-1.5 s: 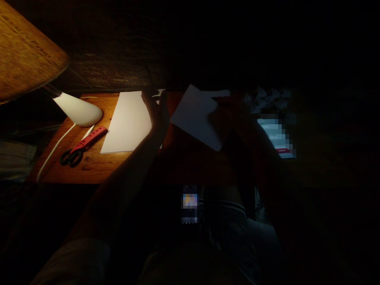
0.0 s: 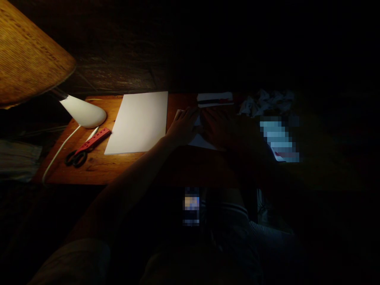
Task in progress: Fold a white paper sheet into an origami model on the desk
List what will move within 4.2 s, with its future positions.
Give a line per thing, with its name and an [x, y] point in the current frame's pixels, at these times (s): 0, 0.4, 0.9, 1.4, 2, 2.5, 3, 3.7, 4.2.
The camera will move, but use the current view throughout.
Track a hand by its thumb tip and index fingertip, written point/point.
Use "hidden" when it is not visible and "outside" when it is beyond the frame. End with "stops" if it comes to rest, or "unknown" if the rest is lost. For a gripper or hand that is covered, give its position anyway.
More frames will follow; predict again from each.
right hand: [200, 129]/[201, 111] [199, 131]/[201, 112] [198, 133]/[201, 113] [197, 133]/[200, 113] [196, 132]/[200, 113] [195, 132]/[199, 113] [195, 132]/[199, 113] [192, 130]/[199, 112] [192, 129]/[199, 112]

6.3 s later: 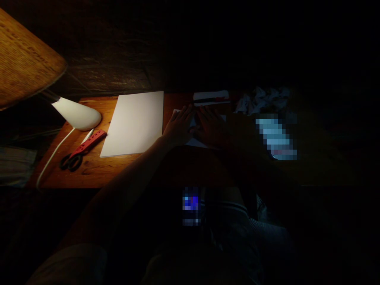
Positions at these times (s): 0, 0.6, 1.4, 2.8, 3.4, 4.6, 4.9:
left hand: [193, 129]/[196, 110] [194, 129]/[195, 110] [190, 129]/[196, 109] [190, 127]/[194, 110] [190, 125]/[187, 110] stops
right hand: [188, 129]/[195, 112] [190, 129]/[203, 111] [191, 123]/[200, 109] [188, 122]/[196, 113] [189, 123]/[197, 112] [194, 120]/[206, 111] [194, 119]/[206, 112]

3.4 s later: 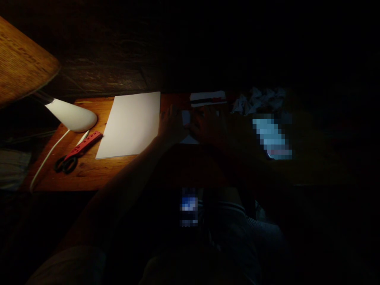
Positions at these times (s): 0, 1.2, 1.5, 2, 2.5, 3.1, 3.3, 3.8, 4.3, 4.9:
left hand: [188, 126]/[184, 111] [188, 125]/[181, 110] [188, 125]/[181, 110] [188, 126]/[186, 111] [191, 125]/[190, 112] [191, 126]/[193, 111] stops
right hand: [186, 123]/[194, 113] [191, 120]/[203, 112] [191, 120]/[203, 112] [189, 122]/[201, 112] [197, 119]/[200, 113] [199, 120]/[197, 114] stops

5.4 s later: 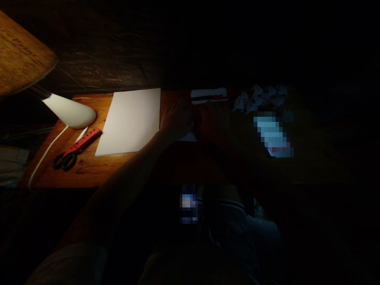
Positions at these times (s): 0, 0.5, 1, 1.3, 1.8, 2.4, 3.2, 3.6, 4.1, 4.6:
left hand: [191, 121]/[193, 109] [189, 117]/[184, 109] [187, 116]/[180, 104] [186, 117]/[179, 106] [187, 118]/[180, 104] [186, 118]/[180, 104] [187, 119]/[188, 105] [188, 118]/[193, 108] stops
right hand: [199, 115]/[198, 111] [207, 113]/[208, 109] [207, 112]/[210, 107] [206, 112]/[210, 108] [207, 114]/[211, 106] [206, 113]/[210, 108] [207, 114]/[209, 107] [204, 115]/[197, 114] [203, 114]/[197, 113] [198, 115]/[196, 112]

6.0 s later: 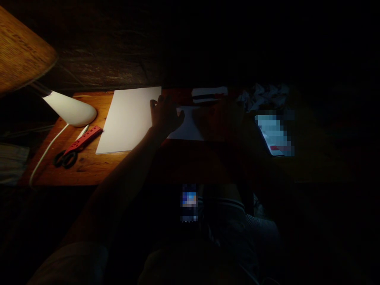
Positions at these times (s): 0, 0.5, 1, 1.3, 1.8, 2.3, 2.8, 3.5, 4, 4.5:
folded white paper sheet: [194, 123] [194, 124] [195, 124] [194, 124] [193, 124] [194, 125] [195, 126] [195, 125] [197, 132] [201, 130]
left hand: [184, 113]/[179, 102] [182, 113]/[176, 103] [180, 112]/[174, 106] [180, 113]/[172, 105] [180, 113]/[179, 104] [182, 116]/[182, 109] [190, 118]/[194, 114] [187, 116]/[188, 107] [185, 116]/[188, 109] [189, 113]/[192, 113]
right hand: [211, 109]/[212, 109] [213, 109]/[217, 111] [212, 111]/[219, 111] [212, 112]/[221, 112] [212, 113]/[219, 112] [212, 113]/[215, 104] [196, 120]/[198, 112] [203, 116]/[203, 105] [199, 120]/[203, 109] [203, 112]/[197, 109]

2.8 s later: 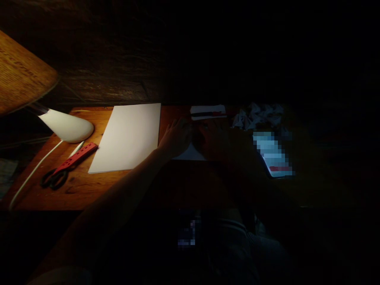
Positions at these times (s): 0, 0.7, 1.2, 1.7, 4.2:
folded white paper sheet: [193, 142] [194, 141] [195, 148] [199, 148] [193, 143]
left hand: [189, 135]/[193, 130] [185, 132]/[187, 123] [183, 133]/[186, 126] [187, 130]/[191, 131] [182, 124]/[182, 124]
right hand: [195, 137]/[196, 129] [201, 133]/[201, 122] [198, 137]/[201, 126] [202, 131]/[195, 127] unknown

